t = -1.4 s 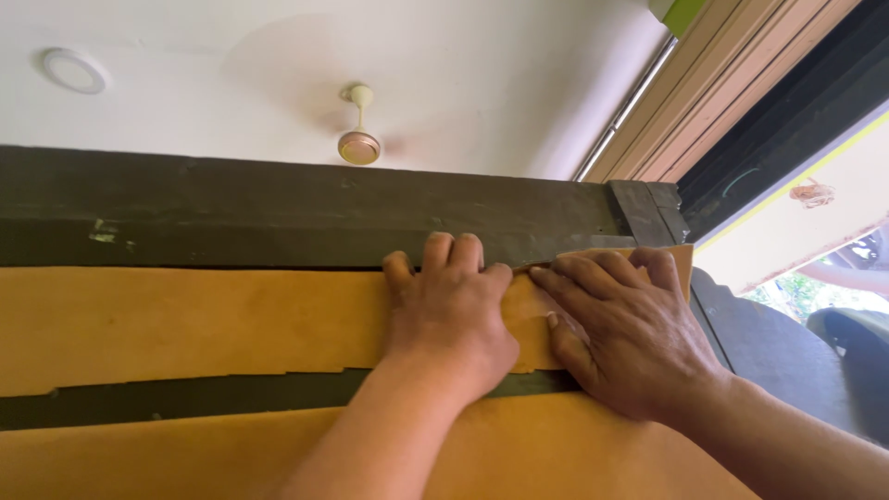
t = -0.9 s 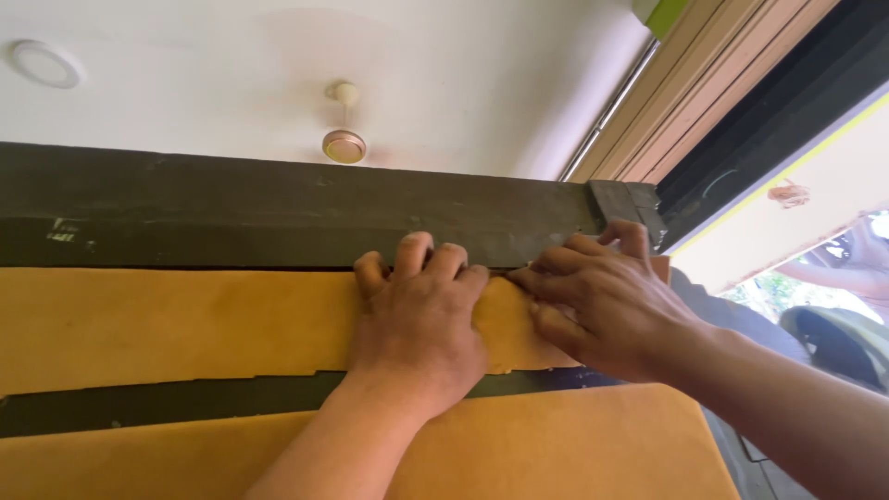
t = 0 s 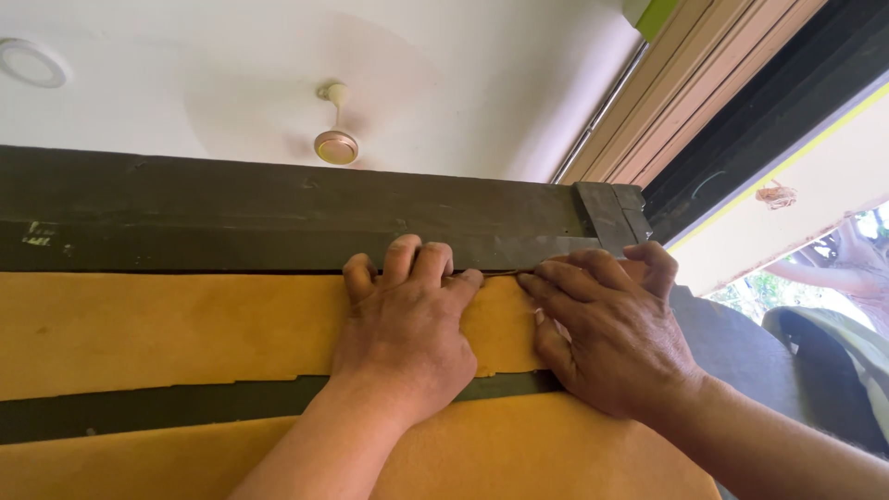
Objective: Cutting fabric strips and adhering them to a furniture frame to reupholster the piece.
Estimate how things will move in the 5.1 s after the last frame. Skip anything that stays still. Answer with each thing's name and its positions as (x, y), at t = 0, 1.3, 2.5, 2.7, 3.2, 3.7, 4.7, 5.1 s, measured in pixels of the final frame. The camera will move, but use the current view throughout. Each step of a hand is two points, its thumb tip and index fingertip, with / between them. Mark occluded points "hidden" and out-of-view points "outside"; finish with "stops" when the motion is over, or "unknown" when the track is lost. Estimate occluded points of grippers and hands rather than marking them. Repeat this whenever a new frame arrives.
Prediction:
narrow mustard-yellow fabric strip: (264, 326) (277, 325) (279, 328) (277, 331) (286, 332) (285, 335) (290, 332) (292, 333)
left hand: (444, 330)/(475, 273) (451, 330)/(475, 267) (450, 327)/(468, 263) (449, 329)/(468, 262) (452, 330)/(466, 267) (447, 333)/(465, 265) (456, 332)/(477, 276) (503, 346)/(519, 276)
right hand: (544, 324)/(528, 275) (585, 326)/(566, 275) (604, 313)/(590, 269) (612, 317)/(604, 264) (630, 317)/(620, 263) (631, 329)/(625, 273) (601, 335)/(562, 274) (597, 340)/(553, 275)

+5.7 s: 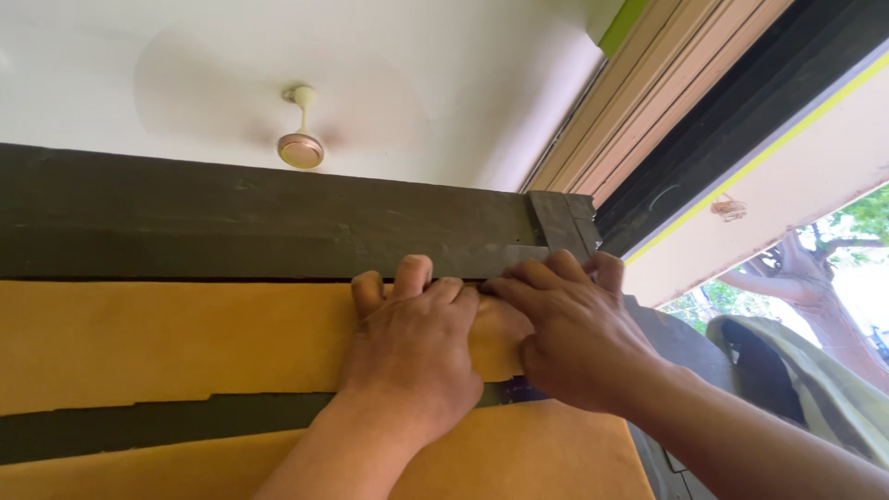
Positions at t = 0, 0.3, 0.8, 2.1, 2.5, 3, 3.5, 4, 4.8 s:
narrow mustard-yellow fabric strip: (222, 339) (215, 329) (212, 326) (215, 331) (229, 333) (197, 334) (155, 327) (141, 333) (173, 316)
left hand: (453, 351)/(469, 317) (449, 348)/(469, 306) (451, 348)/(476, 298) (456, 307)/(444, 290) (459, 328)/(448, 313) (460, 352)/(442, 287) (359, 354)/(333, 268) (320, 299)/(311, 218) (105, 318)/(30, 219)
right hand: (534, 342)/(486, 278) (546, 340)/(503, 280) (560, 341)/(518, 283) (506, 343)/(481, 279) (504, 344)/(475, 284) (490, 361)/(471, 292) (498, 376)/(473, 285) (365, 349)/(376, 270) (441, 364)/(446, 276)

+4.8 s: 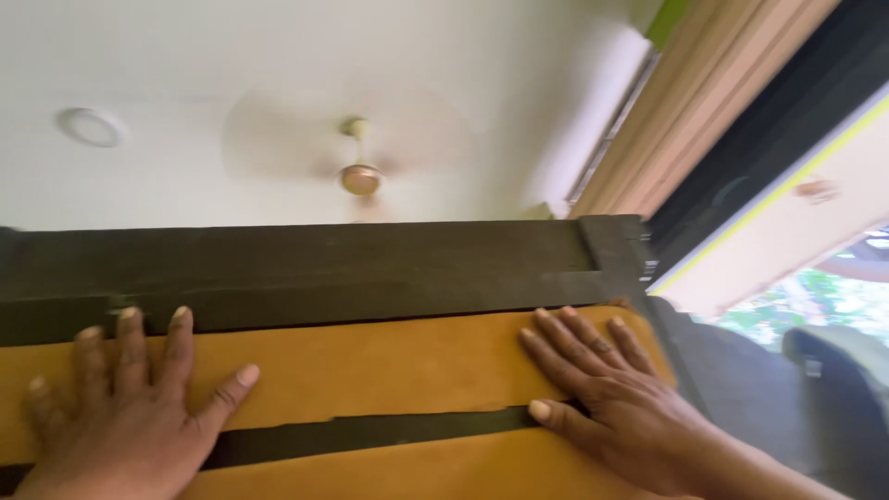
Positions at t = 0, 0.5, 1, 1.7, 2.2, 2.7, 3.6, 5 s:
narrow mustard-yellow fabric strip: (299, 375) (357, 378) (405, 377) (428, 379) (434, 381) (425, 378) (409, 378) (419, 379)
left hand: (240, 379)/(185, 303) (593, 364)/(568, 304) (622, 335)/(606, 313) (608, 343)/(602, 330) (621, 352)/(604, 322) (629, 343)/(609, 304) (634, 342)/(613, 317) (637, 355)/(607, 306)
right hand: (536, 401)/(529, 315) (637, 382)/(635, 309) (652, 375)/(643, 314) (654, 375)/(633, 322) (650, 378)/(633, 328) (640, 391)/(626, 327) (656, 321)/(612, 298) (675, 380)/(642, 318)

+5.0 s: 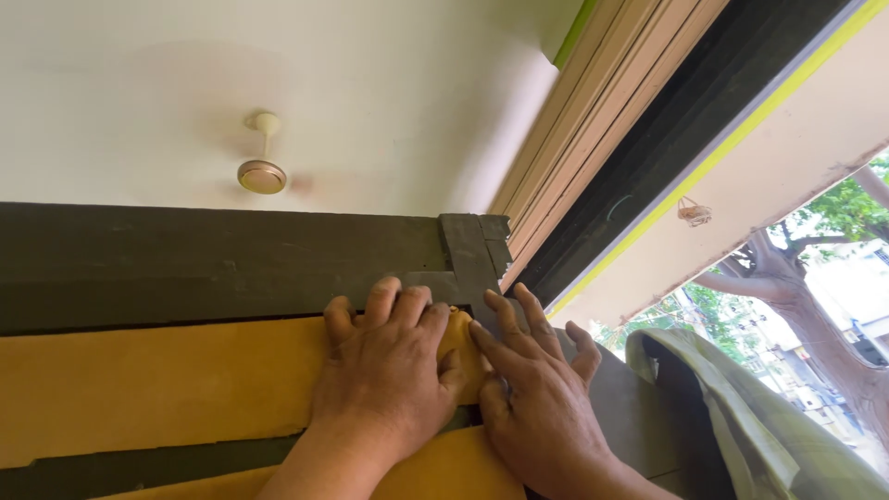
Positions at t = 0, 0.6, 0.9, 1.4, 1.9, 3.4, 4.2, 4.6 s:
narrow mustard-yellow fabric strip: (187, 385) (209, 379) (219, 376) (229, 361) (236, 372) (243, 357) (247, 360) (241, 364)
left hand: (456, 359)/(440, 306) (474, 357)/(467, 317) (465, 335)/(445, 302) (461, 323)/(451, 319) (454, 331)/(452, 316) (458, 269)/(409, 217) (460, 346)/(460, 335) (450, 339)/(445, 287)
right hand: (497, 387)/(475, 321) (496, 383)/(468, 323) (498, 388)/(473, 318) (499, 386)/(474, 309) (494, 387)/(473, 315) (481, 375)/(475, 304) (496, 363)/(480, 357) (499, 362)/(484, 356)

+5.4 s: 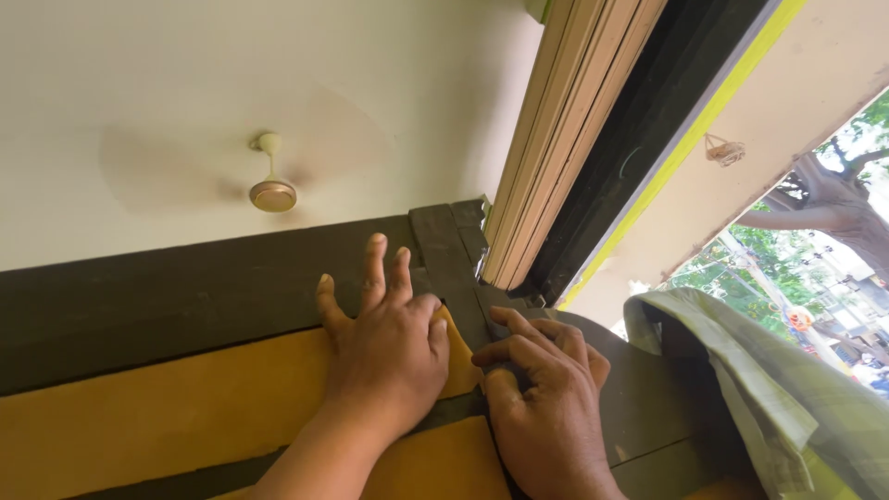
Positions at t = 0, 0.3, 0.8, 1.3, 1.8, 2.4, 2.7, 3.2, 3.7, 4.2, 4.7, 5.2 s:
narrow mustard-yellow fabric strip: (208, 407) (216, 407) (239, 399) (232, 408) (231, 411) (201, 414) (185, 415) (171, 418) (170, 417) (167, 418) (187, 413) (184, 427)
left hand: (435, 322)/(434, 309) (435, 320)/(434, 313) (442, 331)/(440, 324) (433, 339)/(437, 328) (440, 315)/(422, 279) (436, 322)/(419, 316) (415, 330)/(410, 326) (432, 324)/(411, 314) (436, 302)/(386, 244) (404, 307)/(374, 255) (420, 312)/(370, 252) (414, 345)/(419, 327)
right hand: (493, 378)/(477, 358) (489, 376)/(475, 364) (495, 377)/(481, 358) (494, 380)/(479, 353) (489, 382)/(475, 336) (460, 371)/(452, 293) (457, 378)/(444, 300) (444, 376)/(427, 304) (462, 402)/(459, 308) (433, 407)/(424, 316) (450, 438)/(444, 336) (430, 451)/(450, 358)

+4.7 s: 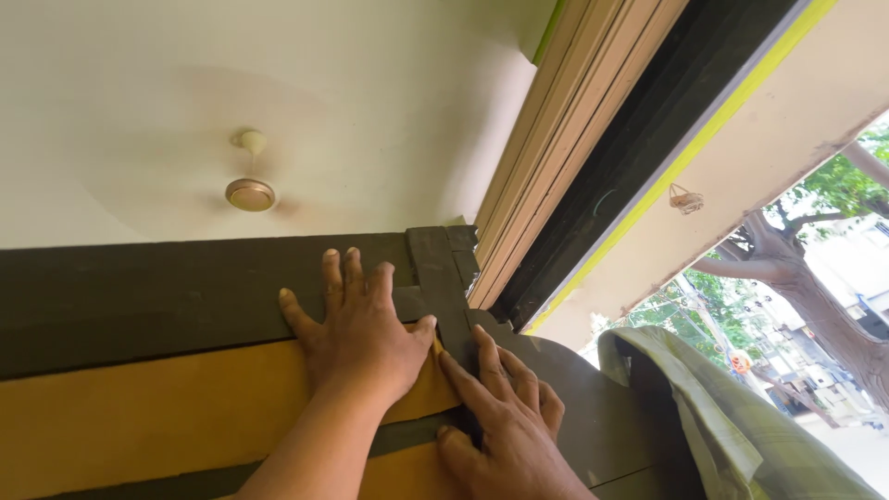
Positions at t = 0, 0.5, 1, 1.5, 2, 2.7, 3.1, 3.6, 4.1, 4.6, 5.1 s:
narrow mustard-yellow fabric strip: (181, 412) (179, 427) (191, 415) (185, 412) (177, 423) (189, 416) (183, 421) (174, 424) (167, 419) (164, 416) (163, 426)
left hand: (425, 324)/(378, 261) (420, 357)/(424, 339) (425, 387)/(438, 373) (428, 394)/(451, 361) (441, 393)/(452, 347) (467, 376)/(442, 297) (441, 365)/(430, 301) (432, 408)/(437, 338) (430, 395)/(447, 355) (425, 389)/(437, 360) (438, 451)/(452, 357)
right hand: (445, 448)/(442, 349) (423, 461)/(445, 370) (437, 453)/(451, 387) (448, 443)/(459, 376) (442, 462)/(462, 383) (490, 477)/(497, 397) (483, 467)/(488, 387) (477, 399)/(454, 366) (460, 392)/(456, 369) (469, 389)/(452, 365) (502, 424)/(471, 377)

